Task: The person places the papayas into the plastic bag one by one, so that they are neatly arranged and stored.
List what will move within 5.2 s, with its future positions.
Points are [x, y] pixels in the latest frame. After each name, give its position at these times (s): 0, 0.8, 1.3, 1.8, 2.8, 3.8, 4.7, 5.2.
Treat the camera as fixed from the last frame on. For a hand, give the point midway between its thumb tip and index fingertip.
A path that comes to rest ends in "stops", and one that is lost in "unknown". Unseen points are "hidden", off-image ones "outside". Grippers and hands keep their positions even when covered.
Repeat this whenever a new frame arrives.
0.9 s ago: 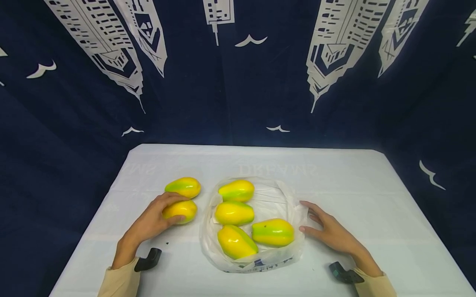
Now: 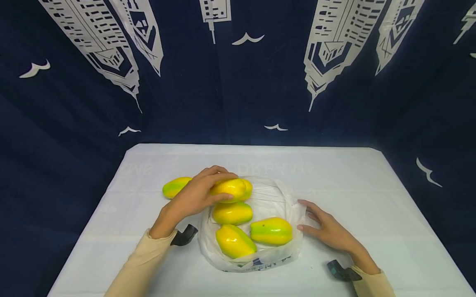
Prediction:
yellow-green papaya: [228, 191] [272, 196] [273, 208] [269, 211] stops
yellow-green papaya: [178, 188] [178, 188] [178, 188] [178, 188] [178, 188] [182, 187] [193, 175] [259, 170]
left hand: [240, 188] [284, 194] [288, 204] [279, 208] [275, 210] [203, 185] [208, 169] [270, 166]

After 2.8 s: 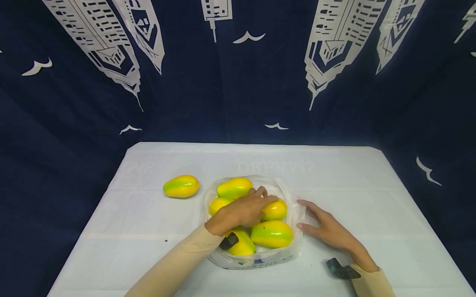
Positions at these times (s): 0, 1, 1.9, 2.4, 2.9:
yellow-green papaya: [182, 186] [183, 185] [194, 173] [259, 168] [272, 184]
left hand: [275, 208] [203, 183] [209, 168] [270, 165] [287, 183]

